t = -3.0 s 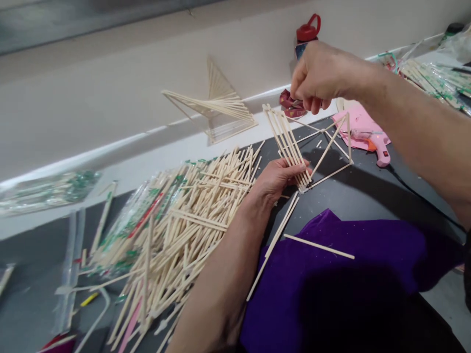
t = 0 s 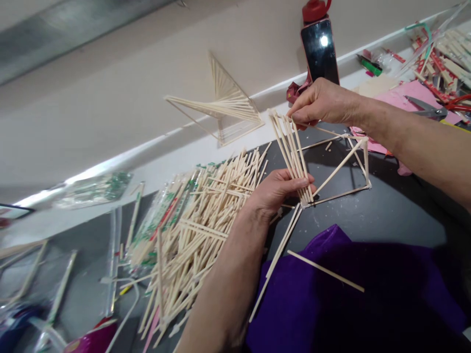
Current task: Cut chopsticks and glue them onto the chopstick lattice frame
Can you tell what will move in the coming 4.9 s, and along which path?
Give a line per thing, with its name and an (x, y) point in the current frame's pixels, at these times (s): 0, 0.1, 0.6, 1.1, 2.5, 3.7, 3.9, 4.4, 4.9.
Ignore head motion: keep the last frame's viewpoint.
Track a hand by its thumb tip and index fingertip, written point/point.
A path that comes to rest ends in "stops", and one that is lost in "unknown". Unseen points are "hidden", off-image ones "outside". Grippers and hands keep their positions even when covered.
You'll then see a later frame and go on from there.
chopstick lattice frame: (320, 159) (319, 159) (314, 157) (320, 157) (363, 158) (354, 153) (351, 150) (350, 151) (365, 158)
single wooden chopstick: (300, 153) (298, 153) (296, 150) (300, 150) (333, 149) (329, 145) (327, 142) (327, 143) (345, 113)
left hand: (218, 185)/(217, 184) (218, 185)/(217, 184) (217, 187)/(217, 183) (218, 189)/(216, 184) (220, 188)/(219, 184) (222, 188)/(221, 184) (222, 187)/(221, 184) (221, 187)/(221, 184) (214, 173)/(219, 168)
right hand: (201, 127)/(197, 133) (199, 127)/(197, 132) (198, 129)/(194, 130) (197, 124)/(195, 129) (201, 123)/(200, 128) (201, 126)/(199, 126) (199, 124)/(199, 126) (201, 126)/(198, 126) (203, 98)/(207, 97)

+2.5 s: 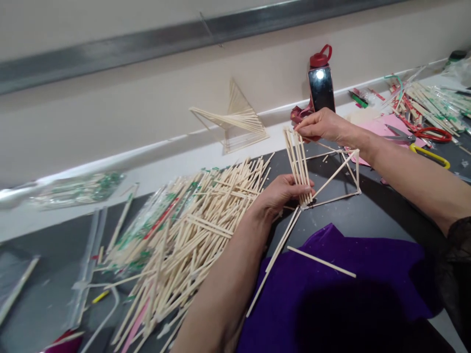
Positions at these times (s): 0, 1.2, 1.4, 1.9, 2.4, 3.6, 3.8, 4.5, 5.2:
chopstick lattice frame: (322, 167) (316, 163) (313, 161) (313, 162) (323, 167) (385, 228) (385, 228) (447, 144) (429, 153)
single wooden chopstick: (304, 162) (301, 158) (299, 156) (299, 157) (309, 138) (310, 223) (304, 221) (319, 238) (291, 202)
left hand: (219, 192)/(218, 189) (221, 192)/(219, 189) (221, 191)/(220, 188) (220, 191)/(219, 189) (216, 178)/(218, 175) (192, 174)/(195, 184) (202, 185)/(199, 183) (241, 189)/(230, 190) (198, 167)/(192, 170)
right hand: (207, 138)/(206, 143) (206, 141)/(206, 141) (205, 139)/(206, 141) (206, 140)/(205, 140) (210, 121)/(214, 121) (179, 173)/(184, 181) (189, 176)/(189, 180) (316, 132)/(314, 132) (267, 144)/(269, 151)

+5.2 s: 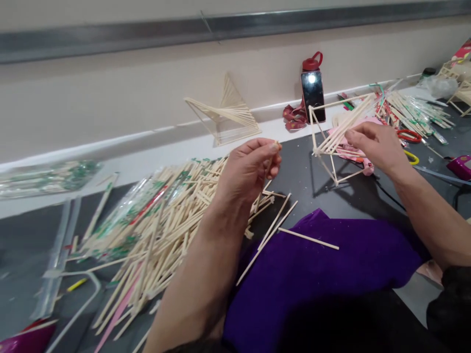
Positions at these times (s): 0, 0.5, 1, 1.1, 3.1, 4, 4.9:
chopstick lattice frame: (339, 135) (286, 158) (292, 153) (295, 154) (278, 159) stops
single wooden chopstick: (265, 183) (235, 161) (234, 163) (244, 171) (272, 176) (257, 167) (255, 169)
left hand: (189, 153)/(183, 156) (153, 128)/(148, 141) (154, 133)/(150, 143) (169, 137)/(162, 148) (195, 159)/(191, 161) (172, 159)/(171, 156) (181, 166)/(179, 162)
right hand: (249, 139)/(251, 145) (201, 161)/(205, 154) (229, 191)/(228, 191) (228, 189)/(226, 190) unknown

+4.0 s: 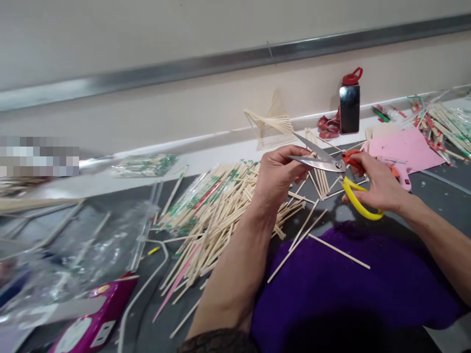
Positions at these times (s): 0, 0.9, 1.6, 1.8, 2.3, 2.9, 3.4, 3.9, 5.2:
single wooden chopstick: (302, 182) (299, 183) (302, 176) (302, 172) (304, 160) (301, 153) (302, 153) (305, 157) (312, 173)
left hand: (217, 166)/(217, 163) (223, 173)/(223, 169) (229, 171)/(227, 169) (229, 170)/(227, 167) (239, 164)/(227, 171) (237, 163)/(231, 170) (237, 162)/(230, 170) (235, 165)/(231, 172) (244, 178)/(238, 183)
right hand: (245, 199)/(249, 166) (243, 201)/(247, 172) (255, 193)/(251, 179) (255, 193)/(252, 179) (256, 190)/(262, 183) (256, 190)/(262, 180) (256, 189)/(263, 182) (258, 191)/(263, 183) (266, 193)/(258, 177)

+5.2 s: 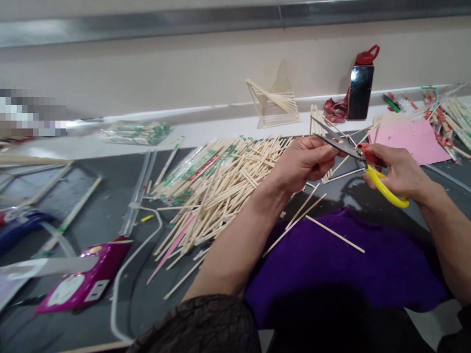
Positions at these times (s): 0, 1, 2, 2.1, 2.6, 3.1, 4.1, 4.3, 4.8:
single wooden chopstick: (325, 157) (327, 159) (334, 175) (335, 176) (332, 170) (329, 164) (334, 172) (334, 176) (338, 176)
scissors with yellow and red handles: (361, 157) (364, 163) (370, 172) (370, 173) (372, 179) (363, 169) (366, 173) (369, 176) (371, 177)
left hand: (250, 158)/(243, 165) (245, 148)/(249, 151) (257, 160)/(253, 166) (256, 164)/(253, 168) (261, 174)/(249, 176) (247, 146)/(246, 151) (255, 152)/(253, 165) (258, 157)/(256, 168) (259, 153)/(249, 170)
right hand: (268, 179)/(261, 163) (253, 177)/(266, 168) (260, 188)/(264, 168) (260, 189)/(264, 169) (264, 198)/(267, 173) (247, 182)/(266, 173) (258, 190)/(270, 174) (259, 192)/(269, 173) (256, 188)/(269, 174)

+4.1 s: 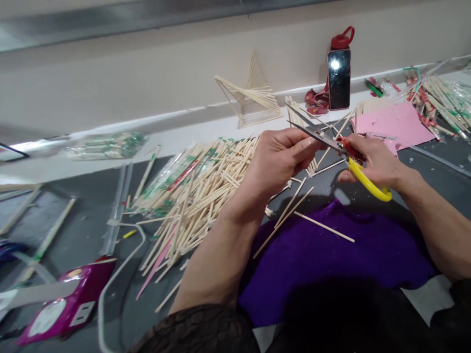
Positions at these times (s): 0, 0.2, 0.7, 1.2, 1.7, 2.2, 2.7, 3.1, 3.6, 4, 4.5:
scissors with yellow and red handles: (343, 151) (346, 153) (349, 154) (350, 153) (348, 151) (347, 152) (344, 153) (345, 151) (351, 151) (352, 156) (354, 153)
left hand: (229, 142)/(230, 156) (231, 147)/(232, 159) (232, 142)/(225, 161) (224, 141)/(226, 146) (229, 141)/(232, 146) (227, 141)/(229, 146) (222, 142)/(225, 143) (229, 142)/(227, 153) (235, 149)/(230, 160) (237, 146)/(230, 162) (238, 149)/(231, 165)
right hand: (241, 181)/(253, 163) (241, 183)/(252, 163) (238, 179)/(251, 164) (230, 177)/(247, 162) (230, 177)/(242, 155) (233, 177)/(241, 155) (232, 176)/(243, 157) (232, 176)/(244, 159) (239, 182)/(249, 161) (239, 178)/(248, 164) (238, 179)/(245, 159)

